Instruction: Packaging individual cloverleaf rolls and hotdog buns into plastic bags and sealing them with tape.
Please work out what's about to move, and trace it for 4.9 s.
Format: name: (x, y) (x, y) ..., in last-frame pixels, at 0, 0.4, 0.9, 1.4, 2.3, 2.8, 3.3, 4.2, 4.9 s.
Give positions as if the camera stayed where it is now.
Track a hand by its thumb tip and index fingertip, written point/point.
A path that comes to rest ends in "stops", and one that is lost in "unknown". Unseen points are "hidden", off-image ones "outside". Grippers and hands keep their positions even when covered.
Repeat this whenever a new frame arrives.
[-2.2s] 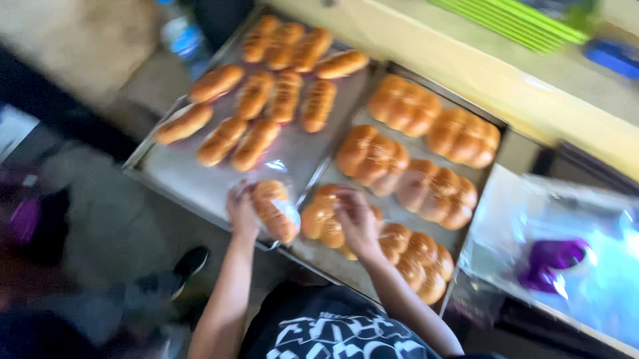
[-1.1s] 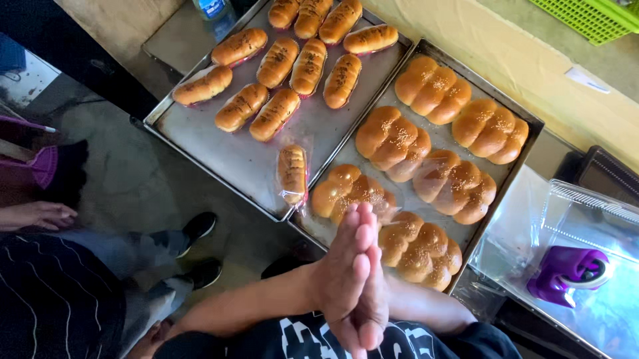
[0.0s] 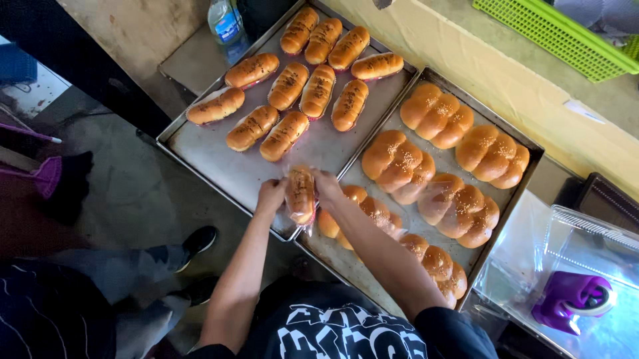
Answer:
hotdog bun in clear plastic bag: (301, 194) (318, 190) (338, 210) (340, 227) (346, 249) (347, 256) (354, 241) (349, 246) (335, 253)
left hand: (288, 175)/(286, 190) (305, 171)/(299, 170) (330, 193)/(329, 185) (333, 204)/(331, 197) (340, 230)/(338, 208) (349, 223)/(343, 202) (351, 217)/(350, 222) (341, 207)/(343, 203) (317, 212)/(320, 223)
right hand: (309, 166)/(310, 175) (329, 164)/(326, 167) (353, 191)/(351, 185) (362, 199)/(357, 201) (352, 229)/(348, 232) (364, 226)/(354, 236) (363, 208)/(371, 181) (364, 220)/(353, 214) (565, 317)/(567, 314)

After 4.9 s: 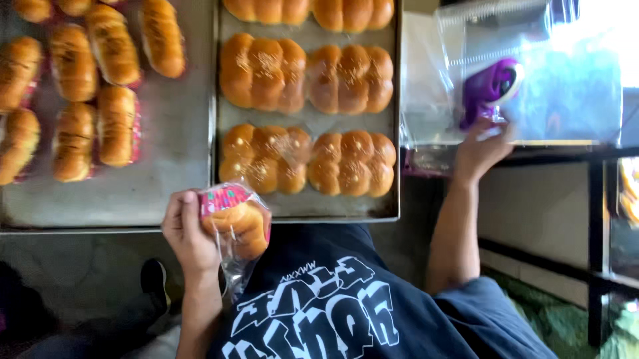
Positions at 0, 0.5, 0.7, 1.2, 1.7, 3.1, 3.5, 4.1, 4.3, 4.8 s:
hotdog bun in clear plastic bag: (236, 221) (259, 221) (276, 224) (348, 222) (388, 312) (309, 189) (374, 131) outside stops
clear plastic bag: (303, 120) (303, 120) (303, 120) (303, 120) (303, 120) (303, 120) (303, 120) (303, 120) (305, 109) (295, 131)
left hand: (190, 196)/(204, 202) (219, 199)/(232, 201) (233, 200)/(246, 204) (312, 198)/(328, 192) (358, 276)/(381, 285) (258, 187)/(271, 176) (299, 176)/(287, 167) (297, 214)/(284, 202) (289, 224)/(274, 214) (318, 190)/(295, 171)
right hand: (481, 122)/(482, 117) (491, 104)/(492, 109) (506, 107)/(507, 108) (478, 133)/(478, 136) (429, 205)/(426, 220) (372, 230)/(332, 156) (399, 134)/(393, 131) (317, 67)/(314, 45) (311, 60)/(305, 52) (311, 106)/(311, 106)

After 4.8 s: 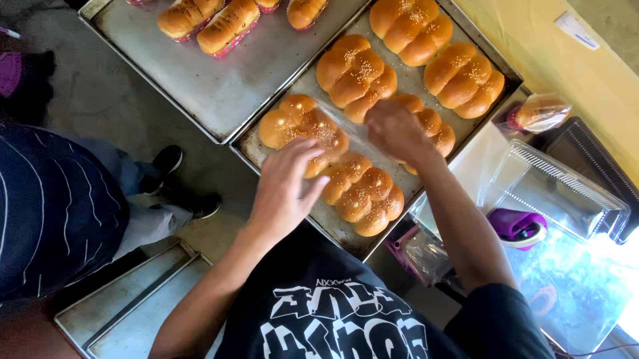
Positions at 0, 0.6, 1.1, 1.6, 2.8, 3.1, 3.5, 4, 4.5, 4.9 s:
hotdog bun in pink liner: (229, 26) (229, 26) (229, 26) (229, 26) (229, 26) (229, 26) (229, 26) (235, 62) (255, 148) (266, 154)
clear plastic bag: (344, 128) (342, 191) (327, 160) (311, 184) (233, 128) (191, 166) (182, 175) (166, 154) (227, 129) (257, 143)
left hand: (325, 177)/(321, 150) (339, 189)/(329, 190) (302, 187)/(292, 165) (284, 173)/(279, 180) (201, 144)/(221, 143) (180, 161)/(191, 149) (141, 178)/(149, 162) (129, 160)/(136, 147) (175, 132)/(195, 121) (202, 131)/(243, 116)
right hand: (369, 128)/(369, 127) (362, 177)/(362, 165) (375, 153)/(377, 148) (386, 172)/(378, 179) (269, 191)/(279, 114) (221, 191)/(207, 172) (264, 48)/(245, 28) (242, 84)/(247, 58) (285, 176)/(280, 141) (297, 193)/(310, 153)

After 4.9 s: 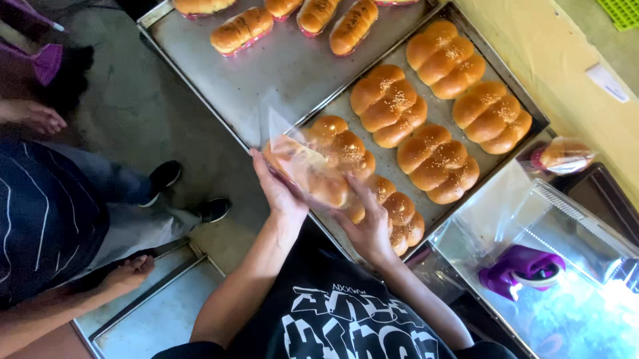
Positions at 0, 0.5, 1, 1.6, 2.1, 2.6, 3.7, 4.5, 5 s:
hotdog bun in pink liner: (308, 173) (312, 167) (389, 213) (388, 221) (376, 229) (380, 235) (376, 248) (363, 257) (370, 255)
clear plastic bag: (303, 163) (310, 156) (387, 215) (385, 226) (377, 228) (376, 237) (371, 249) (359, 259) (362, 259)
left hand: (252, 146)/(286, 134) (261, 152)/(291, 138) (340, 206)/(336, 175) (383, 207)/(383, 195) (368, 199)/(370, 200) (375, 211)/(372, 207) (388, 212)/(386, 215) (368, 215)/(373, 200) (365, 210)/(362, 222)
right hand: (331, 213)/(348, 176) (352, 223)/(369, 186) (441, 191)/(409, 167) (411, 197)/(396, 191) (420, 198)/(408, 216) (402, 212)/(380, 217) (388, 206)/(404, 183) (381, 226)/(373, 217) (405, 249)/(402, 218)

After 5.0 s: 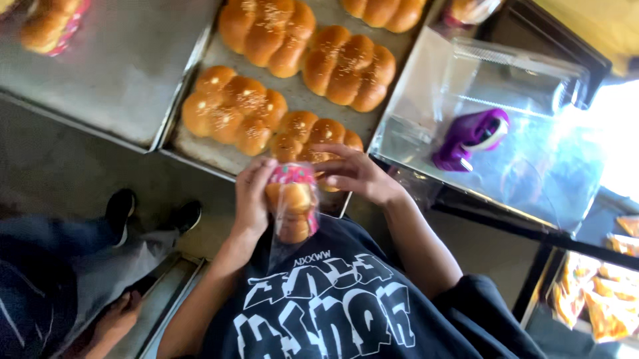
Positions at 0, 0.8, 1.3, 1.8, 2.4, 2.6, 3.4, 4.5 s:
hotdog bun in pink liner: (293, 201) (265, 194) (259, 193) (256, 274) (255, 298) (251, 292) (348, 134) (434, 29)
clear plastic bag: (292, 207) (263, 203) (254, 204) (263, 274) (261, 298) (257, 292) (349, 134) (436, 26)
left hand: (272, 158)/(275, 172) (234, 153)/(238, 164) (224, 147)/(238, 150) (231, 235)/(255, 254) (225, 269)/(249, 282) (218, 259)/(248, 273) (258, 146)/(266, 139) (259, 175)/(256, 165)
right hand: (332, 177)/(319, 147) (473, 159)/(470, 165) (456, 173)/(456, 178) (373, 174)/(371, 187) (276, 281)/(264, 276) (273, 273)/(259, 258) (364, 148)/(361, 134) (406, 139)/(408, 118)

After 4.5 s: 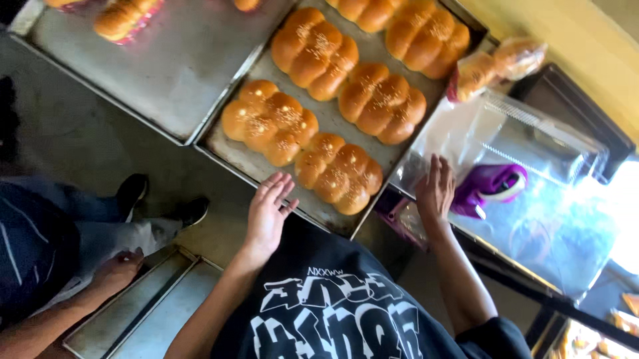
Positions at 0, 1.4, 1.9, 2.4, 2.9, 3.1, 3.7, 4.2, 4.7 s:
clear plastic bag: hidden (398, 185) (292, 189) (281, 165) (272, 150) (279, 152) (258, 173) (259, 173) (268, 142)
left hand: (283, 184)/(281, 173) (315, 221)/(301, 181) (288, 219)/(287, 186) (273, 181)/(264, 179) (218, 160)/(212, 144) (247, 167)/(240, 155) (238, 162)/(232, 157) (226, 164)/(229, 146) (225, 162)/(226, 157)
right hand: (426, 176)/(431, 157) (422, 193)/(407, 180) (302, 172)/(308, 167) (301, 133)/(309, 132) (322, 127)/(320, 130) (313, 126)/(316, 129) (311, 160)/(285, 151) (281, 199)/(257, 141) (280, 183)/(267, 111)

